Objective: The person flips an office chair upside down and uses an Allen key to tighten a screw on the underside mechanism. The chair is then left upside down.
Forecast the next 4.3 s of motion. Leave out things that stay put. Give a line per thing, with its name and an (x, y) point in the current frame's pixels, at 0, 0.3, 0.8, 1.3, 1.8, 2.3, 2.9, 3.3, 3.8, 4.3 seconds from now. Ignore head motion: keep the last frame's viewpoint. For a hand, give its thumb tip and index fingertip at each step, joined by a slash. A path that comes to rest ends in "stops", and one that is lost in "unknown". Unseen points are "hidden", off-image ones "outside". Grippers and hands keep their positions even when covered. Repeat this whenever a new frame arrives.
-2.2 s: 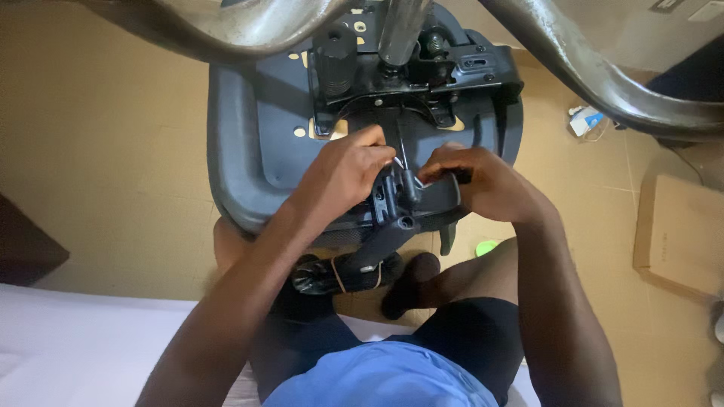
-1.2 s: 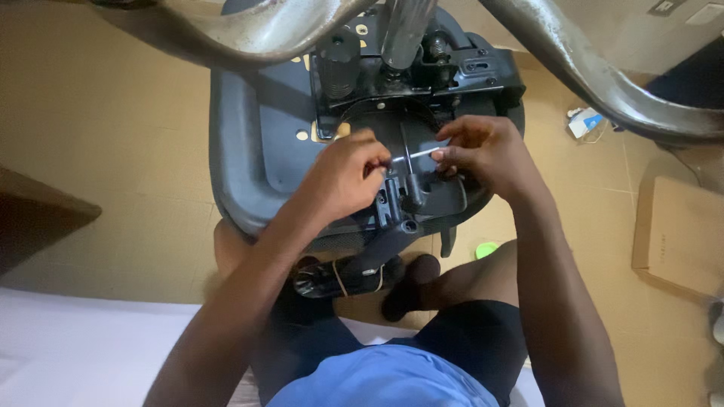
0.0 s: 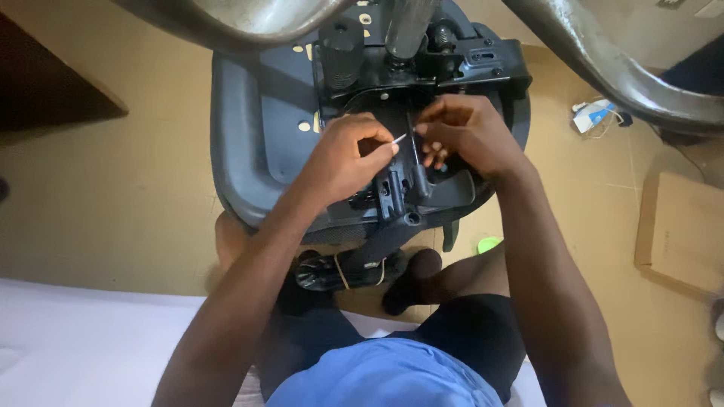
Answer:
silver Allen key: (400, 138) (410, 154) (409, 157) (410, 149) (403, 138) (408, 137) (414, 153) stops
right hand: (422, 131)/(421, 128) (436, 168)/(436, 164) (437, 171)/(428, 165) (435, 148)/(433, 135) (414, 118)/(443, 138) (427, 135)/(424, 137) (434, 163)/(424, 154) (439, 163)/(426, 153) (442, 164)/(432, 154) (438, 154)/(428, 150)

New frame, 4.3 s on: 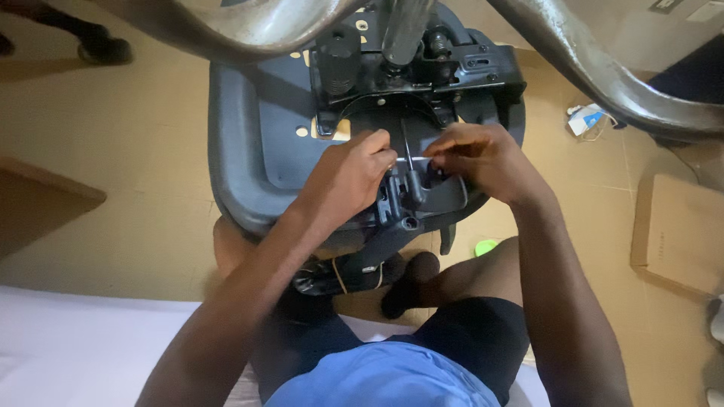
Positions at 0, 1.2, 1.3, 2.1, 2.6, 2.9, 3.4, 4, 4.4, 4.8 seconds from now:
silver Allen key: (412, 158) (403, 143) (406, 144) (410, 160) (412, 156) (402, 148) (403, 143) (408, 146) (410, 159) (414, 163)
left hand: (389, 165)/(385, 165) (392, 160)/(390, 157) (392, 158)/(390, 154) (393, 160)/(391, 156) (390, 164)/(392, 160) (347, 130)/(352, 126) (389, 158)/(388, 154) (392, 158)/(389, 153) (389, 158)/(391, 153) (392, 163)/(383, 164)
right hand: (439, 159)/(429, 155) (420, 134)/(414, 126) (424, 134)/(422, 140) (437, 168)/(431, 172) (430, 150)/(431, 155) (411, 127)/(409, 129) (421, 122)/(416, 121) (440, 133)/(431, 135) (443, 166)/(434, 162) (442, 168)/(428, 164)

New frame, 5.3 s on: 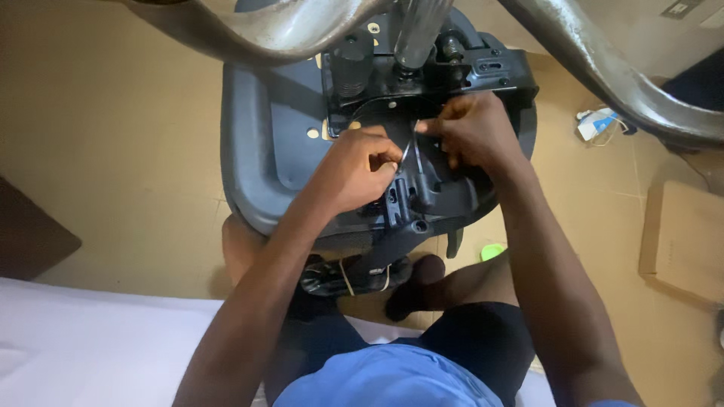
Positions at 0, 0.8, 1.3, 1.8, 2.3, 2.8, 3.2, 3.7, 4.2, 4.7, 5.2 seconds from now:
silver Allen key: (408, 145) (395, 140) (394, 144) (384, 156) (383, 159) (390, 158) (390, 163) (395, 167) (390, 161) (386, 155) (394, 155)
left hand: (395, 167)/(398, 164) (396, 147)/(394, 151) (382, 152)/(385, 133) (378, 157)/(378, 153) (378, 158)/(383, 153) (378, 159)/(388, 156) (373, 169)/(384, 163) (395, 185)/(392, 182) (383, 169)/(383, 172) (382, 156)/(386, 156) (392, 157)/(398, 155)
right hand: (421, 128)/(440, 134) (429, 169)/(435, 153) (408, 174)/(409, 164) (453, 120)/(448, 117) (453, 137)/(449, 137) (429, 150)/(432, 141) (433, 148)/(432, 143) (435, 147)/(431, 143) (438, 144)/(433, 141) (438, 139)/(434, 141) (439, 139)/(434, 135)

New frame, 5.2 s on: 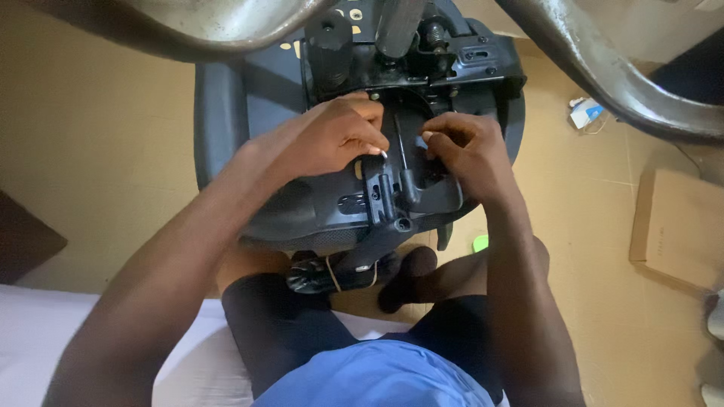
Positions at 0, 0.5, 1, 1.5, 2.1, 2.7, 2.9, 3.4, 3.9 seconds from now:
left hand: (379, 154)/(385, 152) (365, 166)/(365, 168) (385, 171)/(379, 175) (369, 152)/(377, 149) (375, 152)/(385, 150) (383, 156)/(391, 151) (371, 157)/(378, 157) (382, 187)/(379, 174) (367, 149)/(374, 146)

